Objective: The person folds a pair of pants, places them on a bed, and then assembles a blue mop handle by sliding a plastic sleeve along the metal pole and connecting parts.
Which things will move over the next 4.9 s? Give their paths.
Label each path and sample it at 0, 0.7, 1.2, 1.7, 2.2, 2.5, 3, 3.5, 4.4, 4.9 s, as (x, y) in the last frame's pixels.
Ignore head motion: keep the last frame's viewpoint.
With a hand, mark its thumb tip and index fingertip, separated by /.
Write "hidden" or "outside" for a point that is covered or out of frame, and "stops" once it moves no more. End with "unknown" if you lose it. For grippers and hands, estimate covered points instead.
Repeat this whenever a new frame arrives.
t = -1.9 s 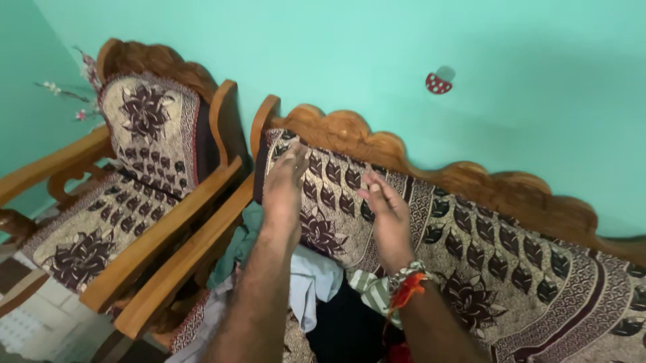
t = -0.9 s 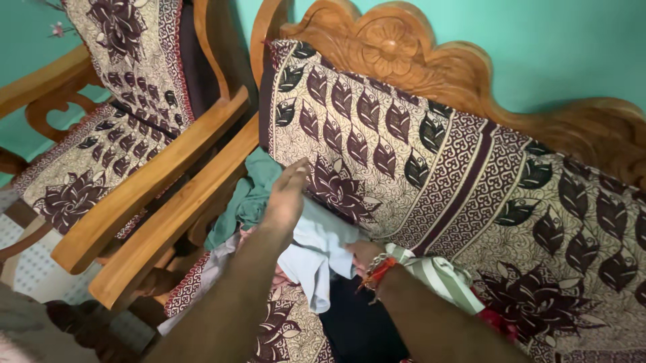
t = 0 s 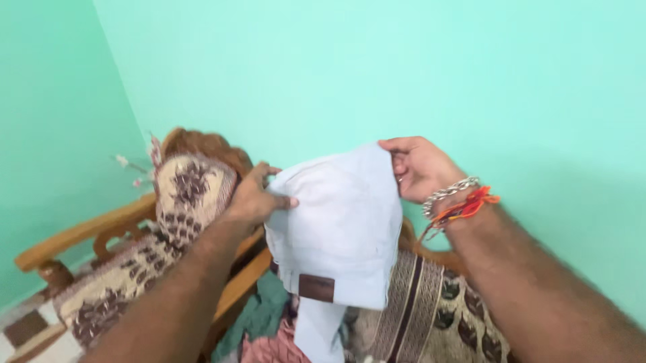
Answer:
light blue jeans: (335, 232) (353, 84) outside outside outside outside outside outside outside outside
left hand: (296, 204)/(283, 174) outside outside outside outside outside outside outside outside outside
right hand: (378, 140)/(395, 146) outside outside outside outside outside outside outside outside outside

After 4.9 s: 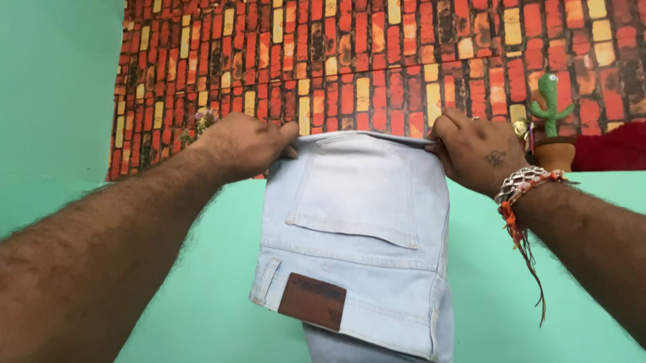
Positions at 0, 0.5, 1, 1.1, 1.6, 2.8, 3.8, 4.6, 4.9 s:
light blue jeans: (355, 245) (290, 234) (271, 237) (271, 237) (259, 241) (244, 238) (198, 267) (168, 310) (84, 328)
left hand: (288, 149)/(278, 141) (222, 140)/(221, 140) (206, 144)/(209, 140) (206, 146)/(205, 141) (191, 152)/(194, 144) (190, 152)/(198, 149) (185, 167)/(204, 161) (195, 166)/(203, 141) (154, 161)/(161, 152)
right hand: (432, 143)/(445, 136) (368, 138)/(379, 130) (347, 143)/(354, 134) (346, 144)/(354, 134) (332, 150)/(340, 143) (313, 144)/(319, 131) (225, 144)/(227, 137) (132, 102)/(122, 75) outside

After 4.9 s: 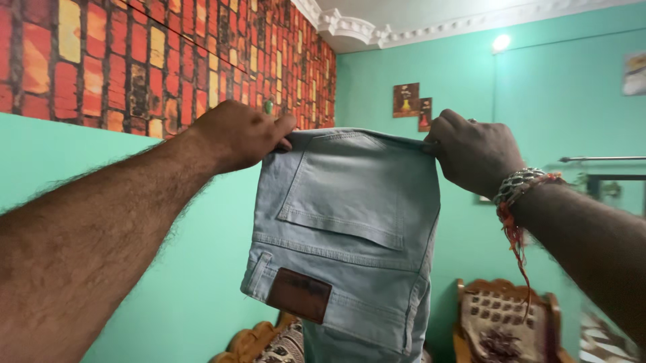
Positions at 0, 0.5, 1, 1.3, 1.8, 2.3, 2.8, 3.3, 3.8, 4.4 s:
light blue jeans: (345, 242) (413, 268) (608, 336) outside outside outside outside outside outside outside
left hand: (279, 138)/(275, 129) (336, 140)/(327, 125) (498, 156)/(471, 174) (642, 253)/(606, 283) outside outside outside outside outside outside
right hand: (431, 145)/(441, 143) (542, 131)/(551, 132) outside outside outside outside outside outside outside outside

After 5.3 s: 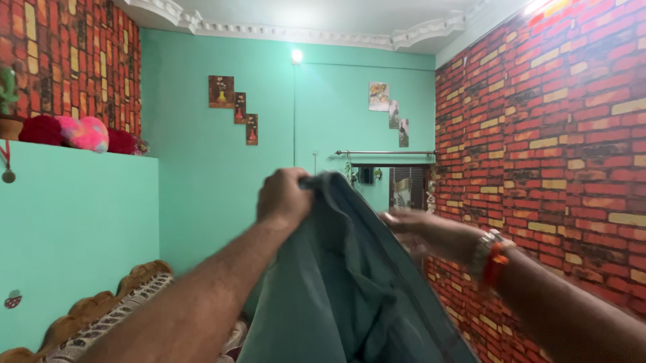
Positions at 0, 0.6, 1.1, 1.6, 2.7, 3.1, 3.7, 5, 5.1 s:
light blue jeans: (343, 287) (317, 286) (330, 318) (351, 288) (365, 280) (348, 264) (348, 278) (352, 295) (349, 296)
left hand: (312, 188)/(309, 178) (235, 151)/(232, 149) (237, 204)/(247, 213) (246, 182)/(266, 205) (351, 142)/(359, 174) (322, 202)/(280, 200) (298, 240)/(297, 239) (289, 216)/(265, 217) (290, 209)/(267, 209)
right hand: (391, 216)/(383, 217) (438, 266)/(428, 279) (435, 236)/(422, 233) (463, 196)/(454, 205) (366, 176)/(359, 187) (397, 169)/(385, 162) (412, 200)/(398, 205) (393, 218)/(397, 211) (392, 213)/(396, 210)

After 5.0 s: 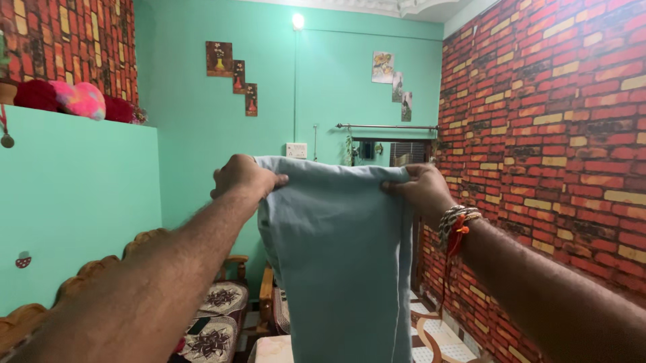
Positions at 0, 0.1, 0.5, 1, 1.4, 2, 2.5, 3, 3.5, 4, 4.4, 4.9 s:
light blue jeans: (341, 257) (339, 258) (337, 258) (337, 194) (347, 270) (358, 214) (359, 247) (371, 251) (386, 251) (396, 274) (428, 336) outside
left hand: (282, 182)/(258, 182) (283, 175)/(261, 174) (286, 205)/(270, 165) (248, 142)/(307, 211) (293, 186)/(291, 202) (314, 171)/(295, 154) (354, 133)/(329, 120) (344, 144)/(316, 137) (332, 143)/(320, 166) (362, 233)/(355, 243) (387, 282)/(379, 284) outside/(469, 340)
right hand: (385, 186)/(389, 179) (383, 180)/(388, 178) (391, 207)/(388, 179) (405, 162)/(375, 183) (396, 197)/(384, 215) (409, 178)/(435, 143) (425, 202)/(411, 214) (450, 212)/(418, 226) (435, 214)/(418, 222) (449, 251)/(457, 260) (478, 319)/(488, 292) outside

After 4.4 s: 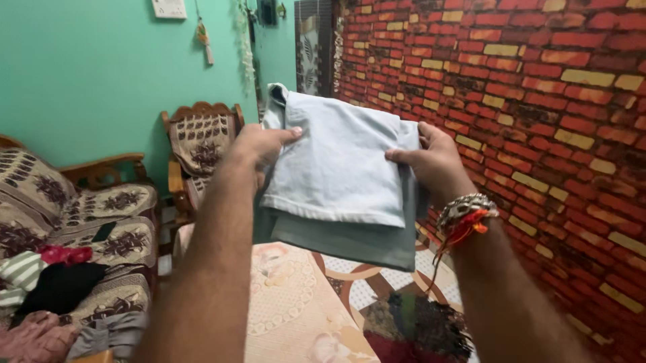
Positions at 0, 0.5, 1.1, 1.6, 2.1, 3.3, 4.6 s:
light blue jeans: (341, 176) (427, 218) (483, 221) (477, 194) (468, 170) (455, 142) (394, 106)
left hand: (299, 132)/(291, 137) (388, 194)/(376, 174) (448, 191)/(426, 167) (450, 169)/(435, 155) (445, 145)/(432, 133) (442, 126)/(425, 119) (383, 93)/(371, 89)
right hand: (386, 151)/(395, 127) (473, 207)/(496, 173) (523, 212)/(543, 185) (511, 189)/(529, 167) (498, 163)/(516, 144) (476, 133)/(482, 118) (408, 97)/(413, 86)

